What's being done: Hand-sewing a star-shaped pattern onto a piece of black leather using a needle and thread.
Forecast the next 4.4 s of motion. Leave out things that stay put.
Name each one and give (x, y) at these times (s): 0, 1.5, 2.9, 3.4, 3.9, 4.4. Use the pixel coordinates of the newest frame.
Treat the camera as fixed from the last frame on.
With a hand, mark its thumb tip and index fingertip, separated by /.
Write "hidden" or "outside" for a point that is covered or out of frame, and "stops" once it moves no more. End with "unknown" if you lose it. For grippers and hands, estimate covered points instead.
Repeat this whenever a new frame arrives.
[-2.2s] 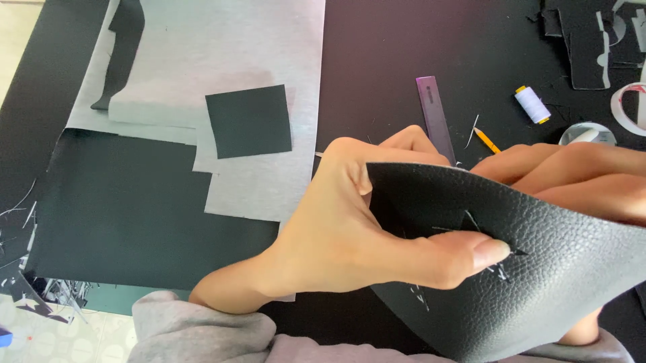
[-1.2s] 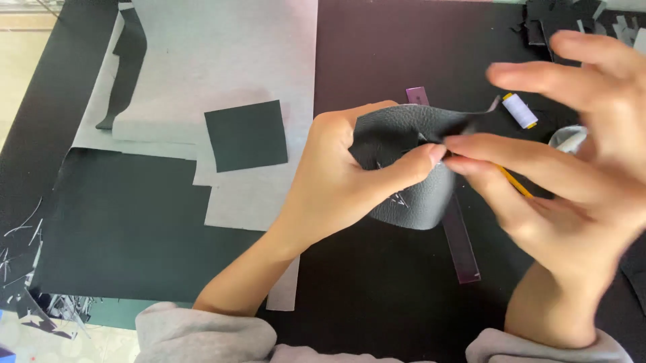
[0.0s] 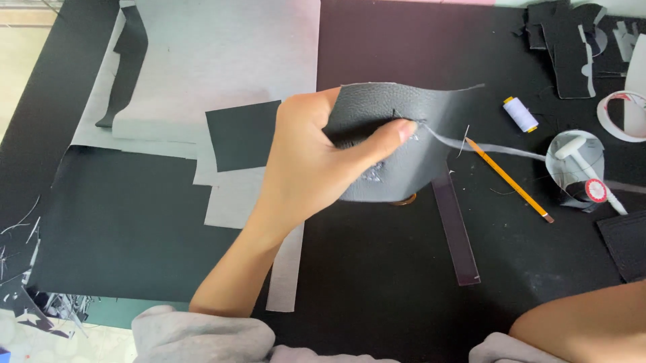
black leather piece with stitched stars: (399, 141) (407, 190) (405, 195) (406, 188) (404, 196) (404, 197)
left hand: (408, 128)/(392, 146) (422, 187)/(420, 173) (420, 193)/(425, 176) stops
right hand: (617, 217)/(582, 216) (488, 196)/(473, 180) (527, 234)/(475, 190) (498, 191)/(476, 183) (498, 204)/(481, 187) (477, 271)/(483, 190)

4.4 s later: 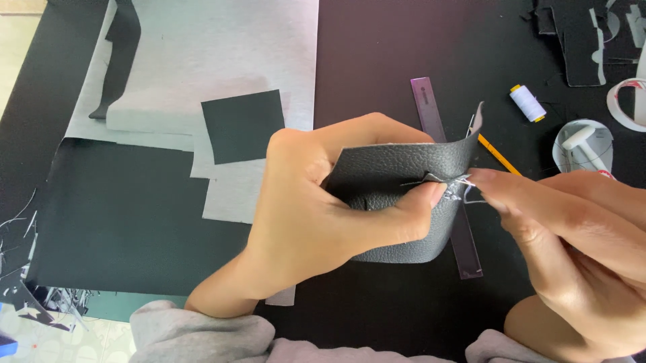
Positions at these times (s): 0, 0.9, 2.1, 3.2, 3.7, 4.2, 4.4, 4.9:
black leather piece with stitched stars: (409, 197) (409, 193) (425, 150) (433, 168) (445, 172) (459, 177) (470, 183) (477, 220)
sewing needle with white thread: (468, 183) (470, 183) (479, 157) (470, 165) (497, 195) (498, 192) (466, 137) (472, 188)
left hand: (428, 191)/(433, 171) (428, 192)/(432, 175) (435, 145)/(441, 141) (450, 162)/(458, 158) (449, 169)/(449, 166) (462, 188)/(467, 179) (454, 178)/(470, 171) (404, 159)/(455, 207)
right hand: (485, 274)/(494, 189) (555, 224)/(494, 196) (458, 171)/(526, 164) (476, 179)/(477, 158) (502, 216)/(528, 217) (561, 213)/(512, 218) (495, 202)/(506, 197) (493, 209)/(470, 205)

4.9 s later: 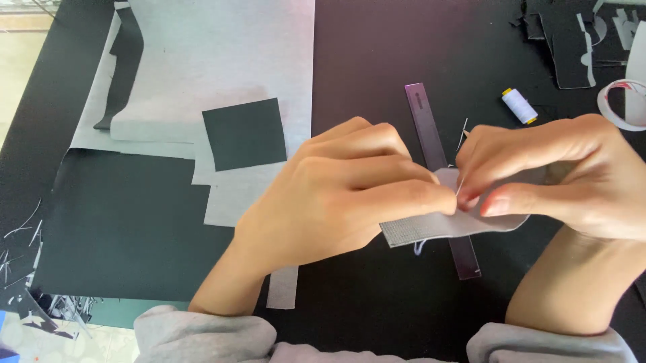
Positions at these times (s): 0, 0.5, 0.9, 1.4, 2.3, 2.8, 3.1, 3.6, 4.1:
black leather piece with stitched stars: (464, 214) (468, 208) (440, 188) (438, 206) (412, 170) (421, 172) (421, 175) (426, 158) (429, 170)
sewing needle with white thread: (460, 185) (518, 125) (580, 93) (600, 98) hidden hidden hidden hidden hidden
left hand: (394, 158)/(442, 200) (398, 179)/(441, 201) (422, 165)/(426, 162) (430, 188)/(438, 180) (422, 142)/(365, 172) (428, 154)/(427, 153) (431, 148)/(418, 167) (432, 165)/(434, 145) (432, 161)/(427, 148)
right hand: (480, 204)/(459, 201) (531, 109)/(520, 119) (645, 35)/(641, 19) outside (480, 175)/(479, 175) (471, 176)/(466, 178) (475, 175)/(466, 181) (480, 162)/(473, 164) (486, 179)/(479, 177)

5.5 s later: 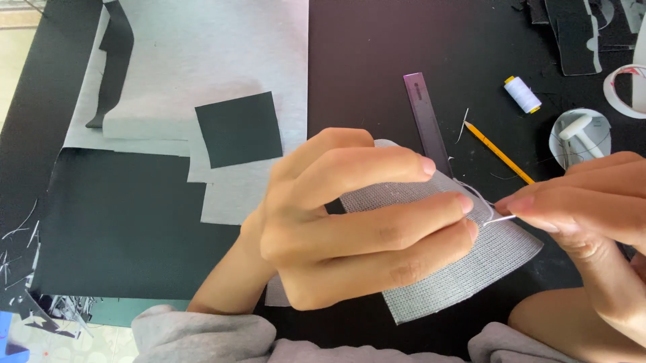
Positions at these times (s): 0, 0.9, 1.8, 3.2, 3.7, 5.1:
black leather piece with stitched stars: (444, 257) (449, 258) (481, 267) (462, 242) (458, 246) (457, 250)
left hand: (427, 202)/(459, 224) (429, 186)/(465, 203) (452, 231)/(454, 224) (442, 222)/(443, 202) (445, 228)/(448, 206) (444, 243)/(440, 225)
right hand: (551, 223)/(507, 211) (536, 211)/(503, 207) (503, 241)/(476, 206) (459, 218)/(493, 230) (474, 228)/(489, 212) (493, 303)/(493, 254)

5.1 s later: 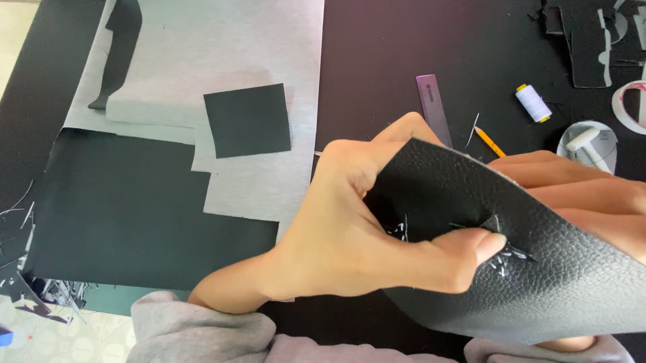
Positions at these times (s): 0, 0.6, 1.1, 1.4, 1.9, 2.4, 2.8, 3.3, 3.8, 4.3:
black leather piece with stitched stars: (500, 252) (497, 239) (499, 246) (499, 247) (497, 244) (503, 257) (501, 257) (494, 232) (493, 202) (507, 191)
left hand: (484, 244)/(483, 226) (477, 234)/(473, 217) (482, 239)/(480, 224) (485, 239)/(481, 223) (482, 241)/(473, 229) (482, 248)/(464, 240) (481, 248)/(463, 245) (481, 225)/(476, 193) (473, 179)/(459, 188) (475, 160)/(448, 179)
right hand: (526, 308)/(522, 259) (510, 244)/(520, 208) (511, 242)/(524, 196) (511, 249)/(523, 199) (521, 269)/(525, 212) (553, 292)/(533, 217) (531, 266)/(495, 257) (542, 187)/(517, 190) (508, 207)/(474, 196) (514, 160)/(477, 146)

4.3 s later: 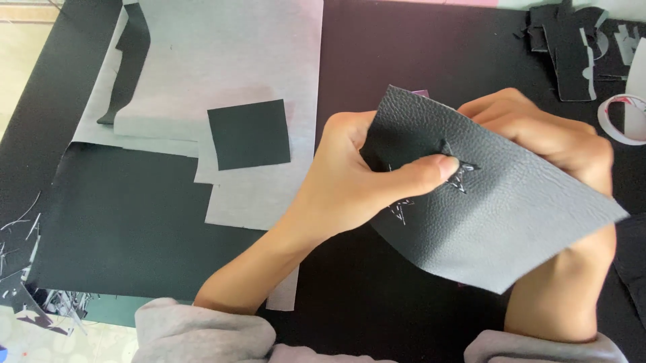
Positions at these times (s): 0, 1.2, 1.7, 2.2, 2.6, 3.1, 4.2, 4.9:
black leather piece with stitched stars: (479, 190) (389, 104) (412, 117) (424, 181) (424, 167) (429, 177) (430, 185) (432, 174)
sewing needle with white thread: hidden hidden (623, 197) (511, 160) (483, 184) (484, 191) (487, 195) (480, 180)
left hand: (451, 163)/(430, 181) (401, 94)/(390, 111) (418, 104)/(391, 128) (444, 174)/(446, 175) (452, 173)/(440, 176) (439, 181)/(416, 195) (441, 188)/(435, 174) (448, 177)/(452, 155)

